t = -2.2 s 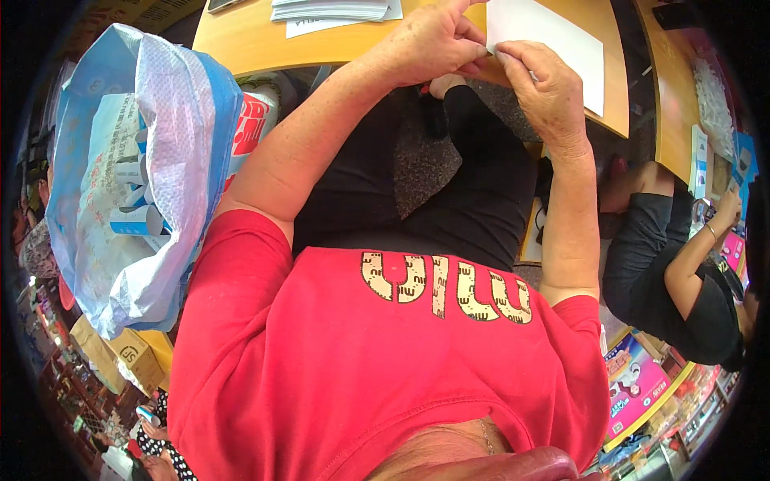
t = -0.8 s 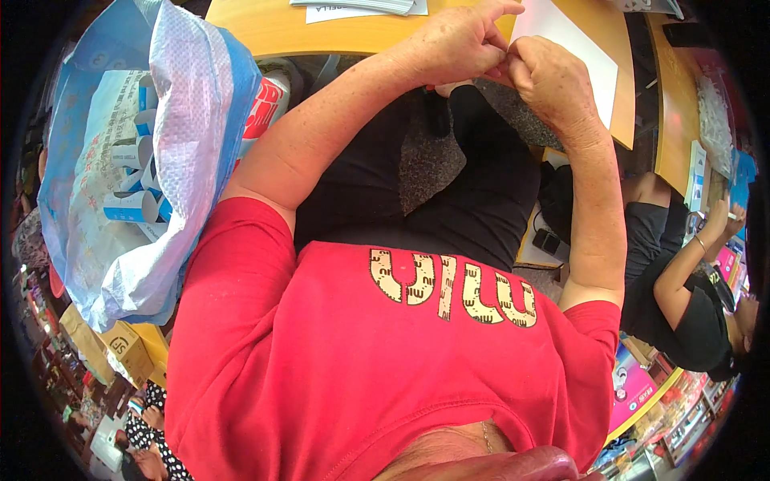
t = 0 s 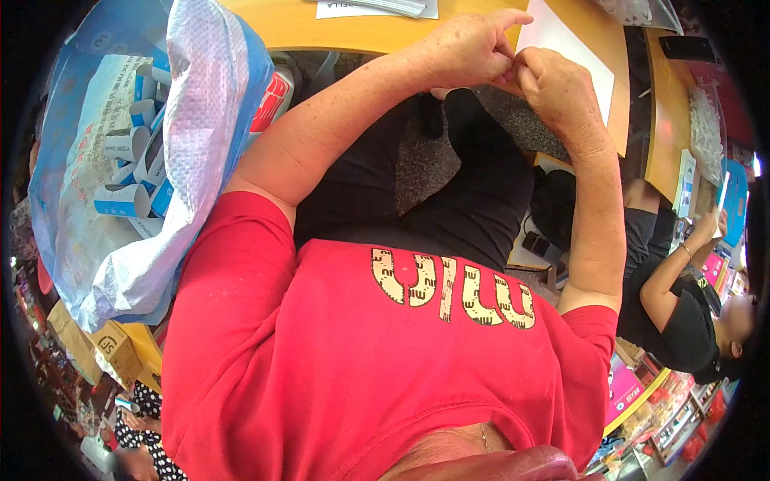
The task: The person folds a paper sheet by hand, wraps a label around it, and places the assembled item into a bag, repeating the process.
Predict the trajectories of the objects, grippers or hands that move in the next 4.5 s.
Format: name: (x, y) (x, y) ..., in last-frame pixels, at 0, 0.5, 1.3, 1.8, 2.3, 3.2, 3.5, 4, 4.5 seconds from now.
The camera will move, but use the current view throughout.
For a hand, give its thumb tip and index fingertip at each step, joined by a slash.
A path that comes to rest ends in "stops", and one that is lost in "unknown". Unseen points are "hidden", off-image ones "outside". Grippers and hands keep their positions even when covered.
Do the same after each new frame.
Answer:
printed umbrella paper sleeve: (568, 51) (567, 52) (579, 79) (569, 64) (588, 74) (512, 234) (529, 202) (523, 183) (521, 179)
white adhesive backing strip: hidden (520, 65) hidden outside hidden hidden hidden hidden hidden
left hand: (510, 66)/(527, 28) (509, 66)/(525, 21) (508, 66)/(522, 20) (504, 55)/(513, 20) (518, 88)/(526, 84) (460, 154)/(468, 208) (497, 185)/(500, 187) (469, 200)/(498, 186) (474, 220)/(505, 189)

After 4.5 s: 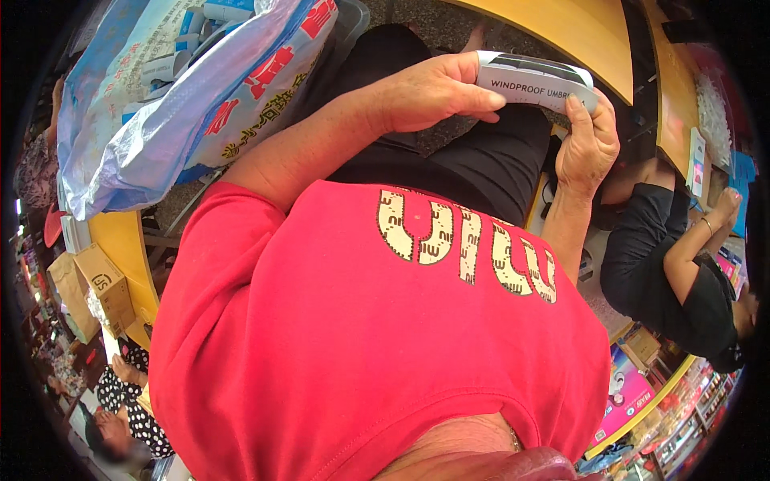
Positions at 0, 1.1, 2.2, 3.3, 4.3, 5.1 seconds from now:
printed umbrella paper sleeve: (535, 82) (535, 78) (536, 81) (536, 81) (514, 75) outside
left hand: (497, 107)/(522, 87) (510, 69)/(526, 63) (505, 50)/(524, 55) (516, 74)/(527, 65) (482, 48)/(493, 52) outside
right hand: (573, 99)/(572, 98) (570, 103)/(572, 108) (584, 109)/(572, 110) (588, 104)/(578, 101) (564, 94)/(555, 86) (561, 74)/(548, 61)

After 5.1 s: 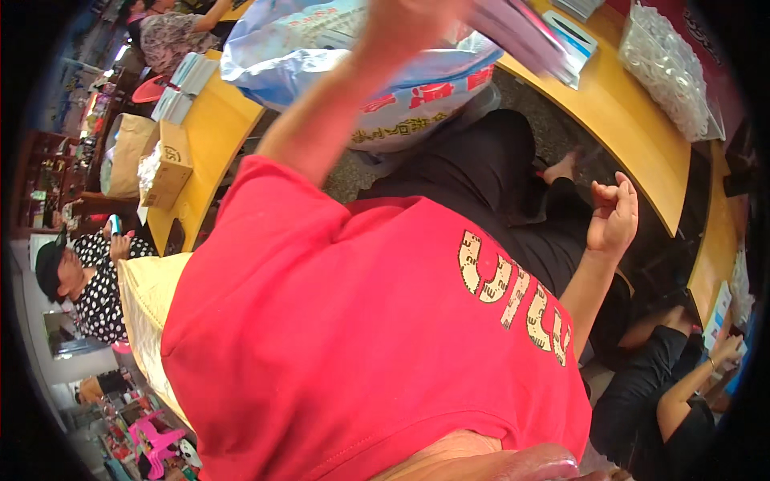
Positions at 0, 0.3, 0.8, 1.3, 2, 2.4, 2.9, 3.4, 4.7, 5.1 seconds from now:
printed umbrella paper sleeve: (570, 38) (570, 38) (569, 47) (571, 28) (634, 184) (636, 151) (658, 157) (659, 160) (651, 164) (632, 110)
white adhesive backing strip: hidden hidden hidden hidden hidden hidden hidden hidden (616, 158) (733, 163)
left hand: (480, 11)/(478, 10) outside (577, 82)/(566, 62) (572, 1)/(567, 3) (606, 127)/(607, 136) (603, 113)/(603, 120) (612, 135)/(614, 142) (615, 142)/(614, 148) (610, 140)/(610, 148) (591, 102)/(594, 108)
right hand: (627, 189)/(620, 178) (575, 185)/(570, 182) (544, 204)/(539, 200) (539, 199)/(533, 197) (625, 213)/(620, 207) (664, 204)/(667, 209) (621, 145)/(619, 148) (624, 147)/(622, 152) (623, 160)/(619, 164) unknown

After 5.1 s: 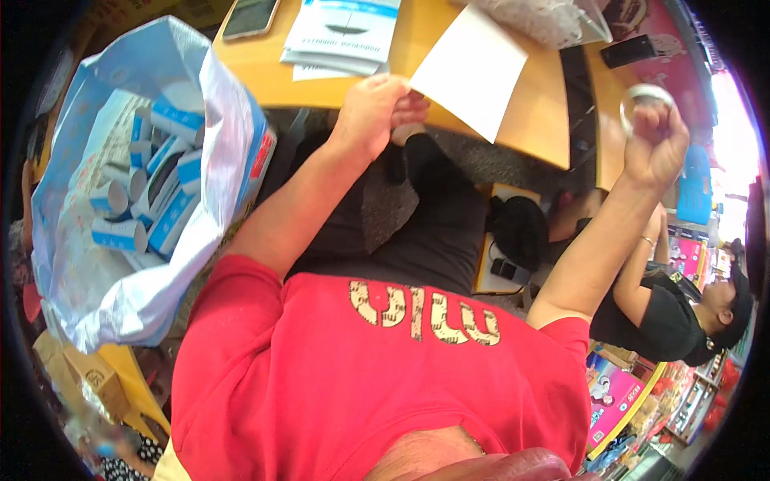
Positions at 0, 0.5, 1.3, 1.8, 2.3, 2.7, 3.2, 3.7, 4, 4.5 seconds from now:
printed umbrella paper sleeve: (472, 70) (468, 92) (453, 183) (483, 211) (477, 199) (474, 194) (471, 203) (470, 202) stops
white adhesive backing strip: (641, 93) (569, 10) hidden hidden hidden hidden hidden hidden hidden hidden
left hand: (406, 83)/(414, 86) (409, 96)/(415, 101) (421, 159)/(437, 132) (421, 169)/(433, 151) (438, 179)/(443, 173) (437, 202)/(454, 192) (421, 229)/(436, 228) (438, 220)/(442, 212) (431, 216)/(435, 204) (432, 214)/(446, 203)
right hand: (676, 112)/(669, 116) outside (496, 244)/(495, 237) (518, 243)/(520, 235) (531, 233)/(525, 225) (512, 201)/(507, 193) (506, 205)/(500, 201) (506, 207)/(500, 207) (503, 208)/(500, 210) (501, 213)/(502, 209)

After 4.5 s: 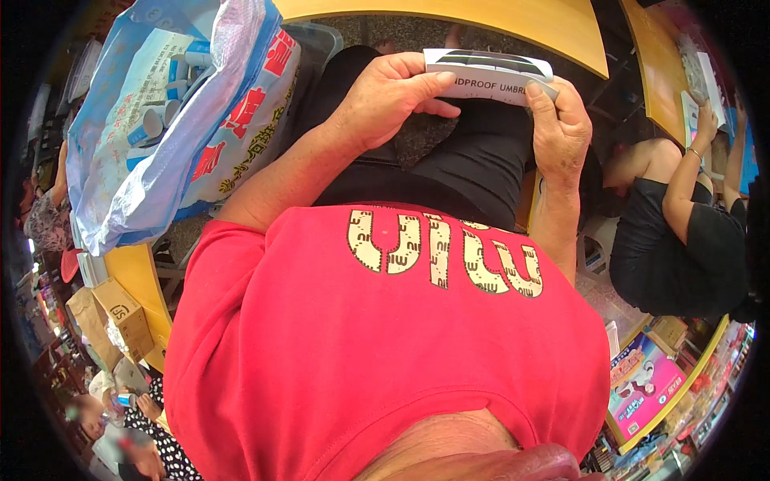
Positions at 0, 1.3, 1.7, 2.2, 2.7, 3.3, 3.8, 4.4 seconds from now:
printed umbrella paper sleeve: (488, 76) (486, 68) (486, 73) (485, 72) (471, 80) outside (475, 16) outside
left hand: (449, 76)/(466, 72) (442, 64)/(461, 59) (452, 67)/(467, 61) (455, 60)/(469, 60) (444, 70)/(455, 76) outside (426, 5)/(439, 13) unknown
right hand: (531, 87)/(533, 87) (537, 83)/(544, 63) (536, 69)/(538, 62) (543, 69)/(538, 62) (519, 70)/(508, 64) (422, 115)/(417, 115) (514, 20)/(537, 6) (437, 93)/(434, 82)

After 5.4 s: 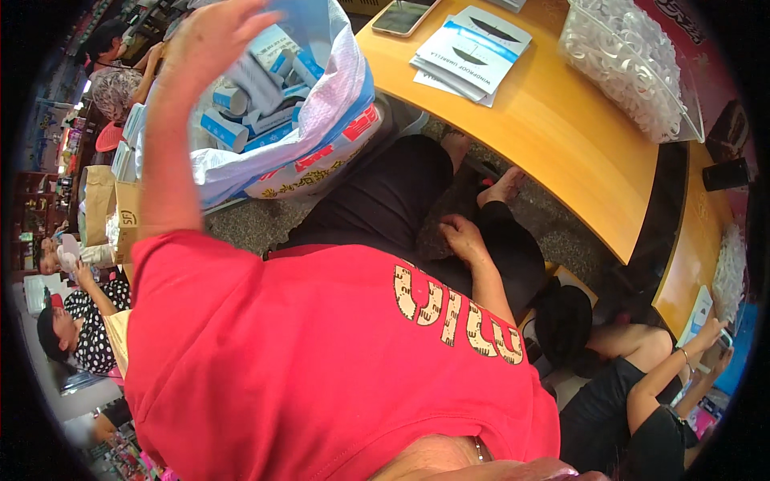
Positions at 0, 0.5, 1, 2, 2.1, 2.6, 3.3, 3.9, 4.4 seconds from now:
printed umbrella paper sleeve: (473, 47) (485, 40) (476, 43) (484, 238) (500, 245) (504, 276) (430, 262) (422, 264) (416, 264)
left hand: (268, 21)/(265, 15) (504, 87)/(486, 75) (507, 85)/(485, 69) (458, 160)/(451, 179) (433, 198)/(442, 211) (388, 265)/(404, 262) (385, 288)/(399, 288) (383, 302)/(391, 297) (386, 302)/(392, 299)
right hand: (442, 226)/(442, 220) (452, 228)/(451, 226) (455, 229)/(455, 225) (540, 275)/(539, 255) (539, 290)/(548, 270) (545, 319)/(555, 295) (388, 318)/(397, 306) (392, 312)/(403, 306) (394, 314)/(403, 305)

